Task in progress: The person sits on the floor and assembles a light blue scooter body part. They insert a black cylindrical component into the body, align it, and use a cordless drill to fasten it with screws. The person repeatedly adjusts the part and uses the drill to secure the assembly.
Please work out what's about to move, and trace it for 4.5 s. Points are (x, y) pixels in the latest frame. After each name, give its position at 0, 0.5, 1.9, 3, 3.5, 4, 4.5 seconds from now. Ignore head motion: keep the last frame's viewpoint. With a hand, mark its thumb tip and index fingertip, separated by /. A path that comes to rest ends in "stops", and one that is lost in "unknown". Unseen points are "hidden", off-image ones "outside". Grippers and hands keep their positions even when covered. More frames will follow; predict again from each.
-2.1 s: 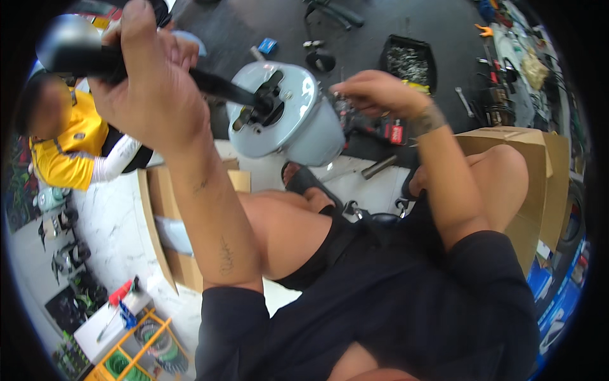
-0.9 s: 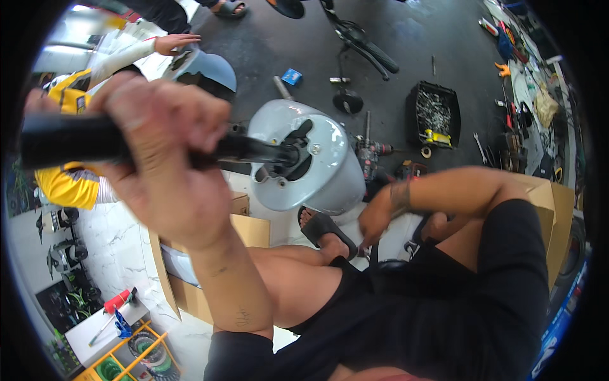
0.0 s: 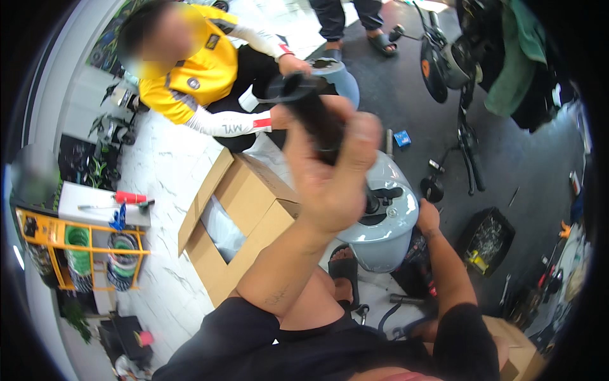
black steering fork tube: (328, 138) (379, 166) (379, 161) (378, 176) (384, 180) (386, 162) (369, 169)
light blue scooter fender: (383, 217) (331, 267) (304, 228) (304, 236) (304, 235) (308, 237) (358, 275)
small silver screw: (433, 206) (444, 228) hidden hidden hidden hidden hidden
left hand: (368, 127)/(351, 112) (421, 167)/(397, 140) (426, 155)/(405, 137) (427, 169)/(402, 150) (432, 180)/(405, 158) (427, 170)/(400, 143) (413, 164)/(403, 101)
right hand: (418, 208)/(420, 208) (442, 235)/(446, 223) (370, 230)/(368, 221) (363, 231)/(367, 215) (365, 235)/(365, 224) (360, 232)/(364, 223) (357, 233)/(359, 226)

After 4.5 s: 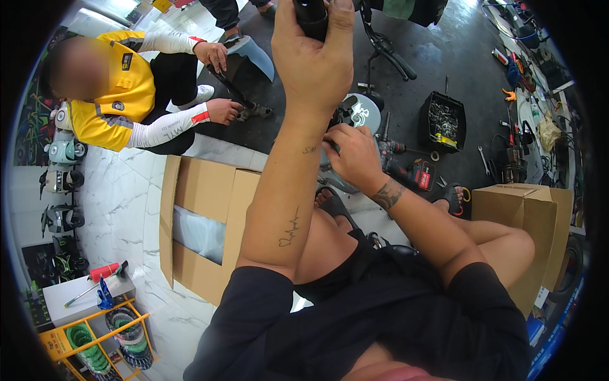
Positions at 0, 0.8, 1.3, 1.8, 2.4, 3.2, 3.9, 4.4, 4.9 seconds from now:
black steering fork tube: (315, 29) (316, 28) (319, 29) (330, 31) (332, 27) (316, 29) stops
light blue scooter fender: (354, 129) (354, 128) (345, 126) (292, 138) (291, 136) (353, 122) (354, 124) (348, 138) (348, 142)
left hand: (343, 3)/outside (345, 4)/outside (354, 5)/(334, 5) (361, 9)/(336, 23) (360, 7)/(338, 20) (356, 3)/(329, 17) (341, 8)/outside (348, 4)/(326, 12) (342, 11)/(322, 12)
right hand: (327, 147)/(326, 139) (328, 146)/(324, 141) (327, 144)/(329, 141) (335, 147)/(330, 136) (335, 146)/(328, 134) (325, 144)/(330, 139) (327, 144)/(331, 141) (335, 146)/(345, 126) (345, 165)/(350, 135)

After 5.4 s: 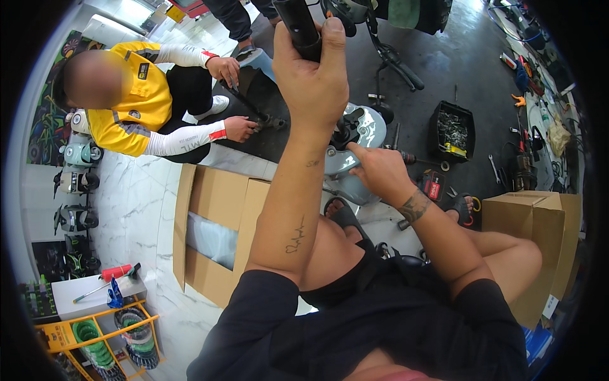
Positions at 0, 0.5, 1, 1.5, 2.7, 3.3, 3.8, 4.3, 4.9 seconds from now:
black steering fork tube: (309, 48) (338, 120) (330, 81) (316, 107) (325, 35) (318, 73) hidden hidden hidden
light blue scooter fender: (352, 155) (360, 151) (374, 137) (338, 149) (333, 171) (325, 182) (335, 181) stops
black and red cordless impact drill: (425, 181) (425, 181) (413, 170) (415, 183) (327, 211) (284, 172) (317, 152) (315, 147) (311, 144)
left hand: (334, 24)/(321, 39) (337, 20)/(325, 28) (326, 20)/(317, 25) (304, 7)/(297, 9) (351, 26)/(341, 19) (308, 19)/(347, 27) (299, 14)/(337, 31) (297, 17)/(335, 31) (292, 15)/(328, 28)
right hand: (354, 171)/(352, 147) (410, 166)/(418, 161) (401, 186)/(404, 163) (427, 201)/(427, 174) (406, 193)/(408, 174) (362, 137)/(380, 132) (350, 131)/(377, 130) (354, 128)/(378, 127) (361, 125)/(381, 123)

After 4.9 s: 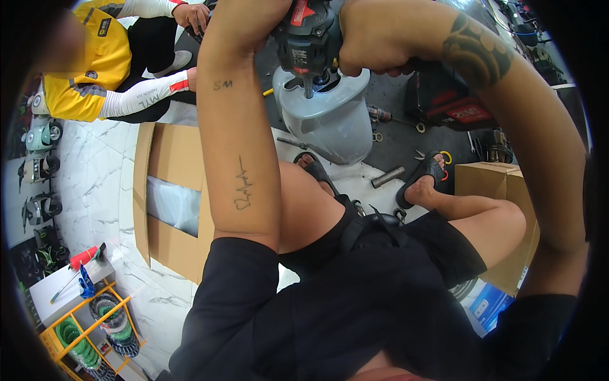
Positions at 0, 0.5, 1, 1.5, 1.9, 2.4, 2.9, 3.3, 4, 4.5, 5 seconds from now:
black steering fork tube: hidden hidden hidden outside outside outside outside (379, 12) (384, 14) (368, 0) outside
light blue scooter fender: (325, 114) (328, 115) (328, 113) (321, 110) (311, 108) (310, 119) (298, 125) (275, 113) (284, 111) (296, 112) (299, 113)
black and red cordless impact drill: (328, 48) (328, 49) (327, 50) (337, 44) (346, 42) (367, 66) (359, 75) (385, 101) (417, 157) (434, 111) (439, 80)
left hand: outside outside outside outside outside outside outside/(372, 1) (402, 23)/(399, 21) (408, 33)/(397, 37) (389, 14)/(383, 29) (375, 5)/(377, 13)
right hand: (358, 62)/(379, 63) (361, 64)/(380, 64) (358, 63)/(375, 61) (364, 67)/(375, 63) (369, 71)/(371, 54) (371, 103)/(357, 79) (372, 108)/(338, 80) (409, 138)/(351, 100) (457, 213)/(385, 102) (453, 133)/(401, 53) (432, 38)/(410, 46)

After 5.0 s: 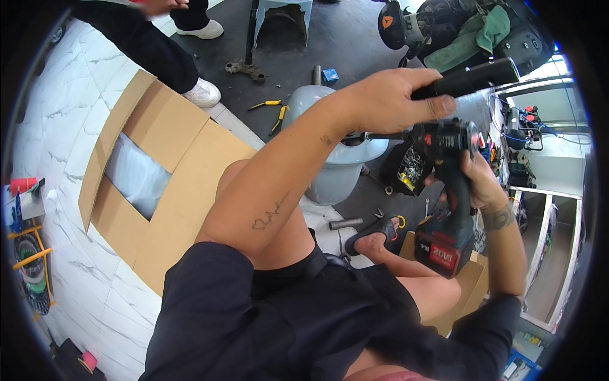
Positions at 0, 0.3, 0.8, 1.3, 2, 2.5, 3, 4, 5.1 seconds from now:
black steering fork tube: (442, 88) (433, 78) (428, 74) (427, 79) (416, 78) (419, 77) (423, 71) (411, 75) (382, 68)
light blue scooter fender: (333, 152) (345, 154) (372, 155) (375, 158) (368, 157) (371, 158) (372, 156) (343, 153) (343, 162)
black and red cordless impact drill: (449, 176) (473, 160) (489, 141) (496, 148) (483, 140) (481, 140) (486, 141) (490, 171) (420, 238)
left hand: (451, 111)/(439, 109) (444, 91)/(441, 81) (439, 79)/(441, 76) (440, 85)/(444, 80) (433, 74)/(435, 70) (432, 77)/(433, 78) (437, 75)/(435, 79) (409, 114)/(418, 92) (382, 120)/(383, 115)
right hand: (465, 149)/(438, 139) (432, 152)/(429, 138) (434, 145)/(433, 138) (437, 144)/(434, 136) (438, 145)/(433, 125) (437, 141)/(431, 122) (433, 142)/(429, 132) (433, 162)/(432, 149) (365, 214)/(380, 203)

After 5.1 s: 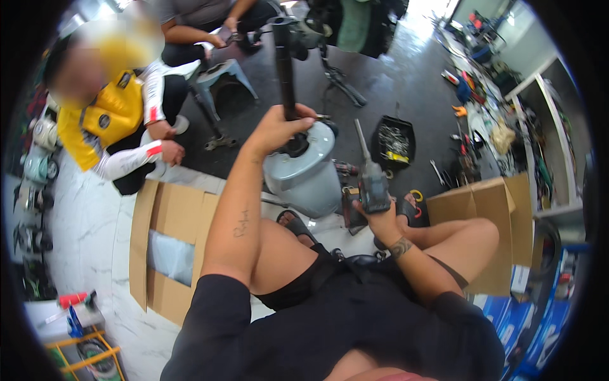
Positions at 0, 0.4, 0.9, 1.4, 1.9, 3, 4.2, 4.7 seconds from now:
black steering fork tube: (286, 86) (278, 83) (270, 73) (276, 86) (284, 69) (305, 107) (264, 87) (284, 116)
light blue scooter fender: (304, 171) (305, 164) (331, 149) (343, 137) (337, 123) (327, 97) (307, 104) (297, 146)
black and red cordless impact drill: (371, 190) (474, 147) (467, 141) (436, 169) (440, 165) (422, 139) stops
short steel pipe: (363, 223) (363, 223) (363, 223) (363, 223) (363, 223) (332, 223) (337, 218) (327, 206)
left hand: (311, 122)/(313, 117) (295, 99)/(294, 79) outside outside/(227, 7) outside (255, 87)/(258, 69) (279, 28)/(277, 23) (287, 8)/(284, 16)
right hand: (355, 204)/(363, 188) (472, 144)/(479, 130) (456, 134)/(463, 133) (426, 171)/(429, 169) (426, 173)/(433, 171) (328, 232)/(332, 226) (332, 227)/(339, 220) (324, 210)/(323, 204)

